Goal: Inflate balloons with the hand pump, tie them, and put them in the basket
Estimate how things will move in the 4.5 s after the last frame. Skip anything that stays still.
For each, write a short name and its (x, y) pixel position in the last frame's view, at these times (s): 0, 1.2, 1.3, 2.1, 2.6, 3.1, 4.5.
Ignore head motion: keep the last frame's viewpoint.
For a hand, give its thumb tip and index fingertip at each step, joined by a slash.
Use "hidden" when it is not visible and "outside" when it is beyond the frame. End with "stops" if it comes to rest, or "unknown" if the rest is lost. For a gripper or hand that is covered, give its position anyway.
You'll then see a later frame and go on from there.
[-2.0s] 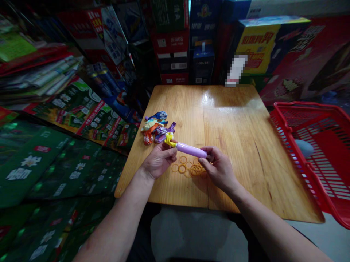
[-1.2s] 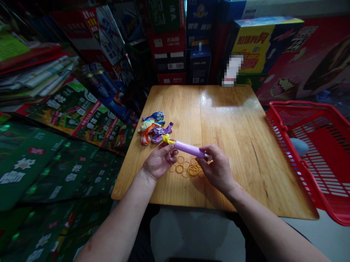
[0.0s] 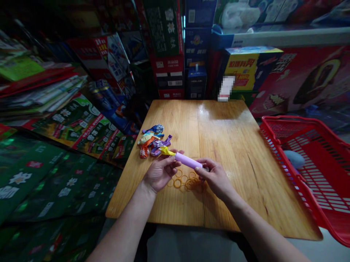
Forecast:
purple hand pump: (188, 162) (180, 149) (185, 153) (188, 155) (179, 150) (182, 153) (187, 156)
yellow balloon: (166, 151) (150, 148) (154, 151) (157, 144) (146, 144) (146, 152) (153, 146)
left hand: (175, 157)/(175, 151) (168, 149)/(165, 144) (170, 150)/(168, 146) (174, 154)/(173, 149) (165, 149)/(164, 147) (168, 152)/(166, 145) (171, 151)/(172, 148)
right hand: (194, 168)/(194, 164) (222, 152)/(220, 155) (215, 155)/(212, 158) (211, 159)/(208, 157) (217, 156)/(216, 154) (217, 157)/(216, 154) (208, 159)/(208, 157)

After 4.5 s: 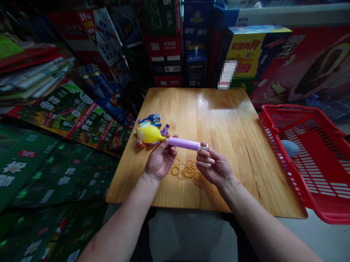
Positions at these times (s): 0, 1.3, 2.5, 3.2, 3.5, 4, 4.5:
purple hand pump: (184, 144) (170, 138) (184, 144) stops
yellow balloon: (149, 134) (129, 136) (146, 138) (144, 135) (145, 141) (145, 137) (145, 137)
left hand: (168, 139)/(168, 136) (155, 135)/(156, 132) (166, 140)/(168, 135) (163, 138)/(165, 135) (165, 140)/(166, 136) (164, 139)/(165, 136) (167, 141)/(168, 138)
right hand: (206, 146)/(205, 144) (214, 146)/(212, 142) (204, 147)/(205, 145) (205, 146)/(205, 143) (205, 146)/(204, 144) (205, 146)/(205, 144) (202, 148)/(202, 145)

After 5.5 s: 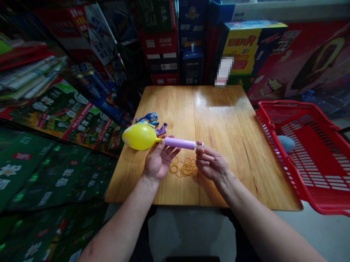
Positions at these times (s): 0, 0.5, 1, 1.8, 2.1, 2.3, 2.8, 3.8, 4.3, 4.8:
purple hand pump: (180, 143) (164, 137) (172, 139) (180, 144) (179, 143) (178, 143) (177, 144) (179, 143) (173, 141) (178, 143)
yellow balloon: (140, 136) (124, 134) (131, 135) (140, 138) (140, 137) (138, 135) (136, 135) (137, 138) (132, 134) (137, 134)
left hand: (165, 141)/(165, 137) (151, 135)/(152, 132) (155, 135)/(158, 132) (163, 141)/(165, 137) (164, 140)/(166, 136) (159, 138)/(162, 135) (161, 140)/(164, 136) (163, 141)/(166, 137) (156, 137)/(159, 134) (160, 139)/(162, 136)
right hand: (199, 147)/(199, 143) (208, 142)/(208, 139) (207, 142)/(207, 140) (199, 146)/(199, 143) (198, 146)/(198, 143) (201, 145)/(202, 142) (197, 146)/(198, 143) (199, 146)/(200, 144) (207, 143)/(207, 142) (201, 146)/(201, 143)

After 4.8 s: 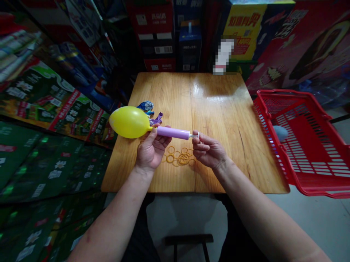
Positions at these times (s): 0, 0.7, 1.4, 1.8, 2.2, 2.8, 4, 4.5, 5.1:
purple hand pump: (173, 132) (161, 127) (173, 132) (174, 134) (158, 126) (168, 131) (173, 134) stops
yellow balloon: (130, 122) (111, 121) (129, 122) (129, 121) (105, 121) (120, 125) (129, 119) (124, 125) (120, 117)
left hand: (154, 128)/(157, 125) (147, 125)/(150, 122) (154, 127)/(157, 124) (155, 129)/(158, 125) (142, 124)/(146, 121) (149, 126)/(152, 123) (155, 128)/(159, 124) (152, 128)/(156, 123) (152, 128)/(155, 126)
right hand: (197, 134)/(197, 132) (204, 132)/(206, 130) (196, 134)/(196, 132) (194, 136)/(195, 134) (203, 131)/(203, 130) (200, 133)/(200, 131) (195, 138)/(194, 134) (197, 135)/(197, 133) (192, 137)/(193, 135)

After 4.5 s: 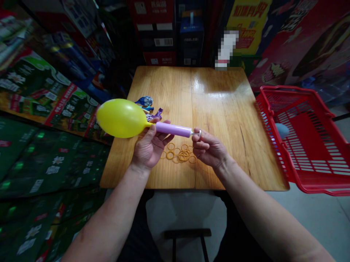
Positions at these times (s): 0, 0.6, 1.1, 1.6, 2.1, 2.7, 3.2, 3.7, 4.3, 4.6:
purple hand pump: (173, 130) (172, 129) (173, 129) (174, 128) (176, 129) (174, 128) (170, 126) (174, 128) (161, 123) (174, 130)
yellow balloon: (122, 119) (118, 111) (125, 119) (124, 117) (126, 118) (125, 118) (122, 113) (123, 112) (104, 113) (129, 118)
left hand: (152, 123)/(156, 118) (151, 123)/(155, 121) (154, 122)/(158, 119) (157, 124)/(160, 120) (157, 124)/(161, 120) (157, 124)/(161, 120) (150, 120)/(154, 117) (152, 121)/(157, 118) (144, 119)/(149, 116) (157, 126)/(161, 122)
right hand: (198, 131)/(199, 129) (193, 133)/(194, 131) (194, 132)/(195, 130) (194, 132)/(195, 129) (196, 131)/(197, 129) (195, 132)/(196, 130) (202, 129)/(203, 127) (200, 129)/(201, 127) (205, 127)/(207, 125) (196, 132)/(196, 130)

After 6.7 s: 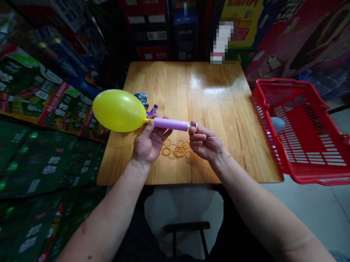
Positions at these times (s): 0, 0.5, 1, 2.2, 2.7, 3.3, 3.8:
yellow balloon: (120, 111) (114, 109) (115, 114) (107, 115) (114, 113) (68, 117) (86, 116)
left hand: (153, 122)/(157, 118) (145, 118)/(149, 115) (146, 121)/(150, 118) (147, 122)/(150, 118) (153, 125)/(155, 122) (118, 117)/(120, 115) (126, 118)/(128, 118)
right hand: (192, 127)/(193, 124) (197, 124)/(196, 123) (191, 127)/(190, 125) (189, 124)/(184, 126) (179, 130)/(181, 136) (181, 128)/(184, 129) (174, 133)/(174, 126)

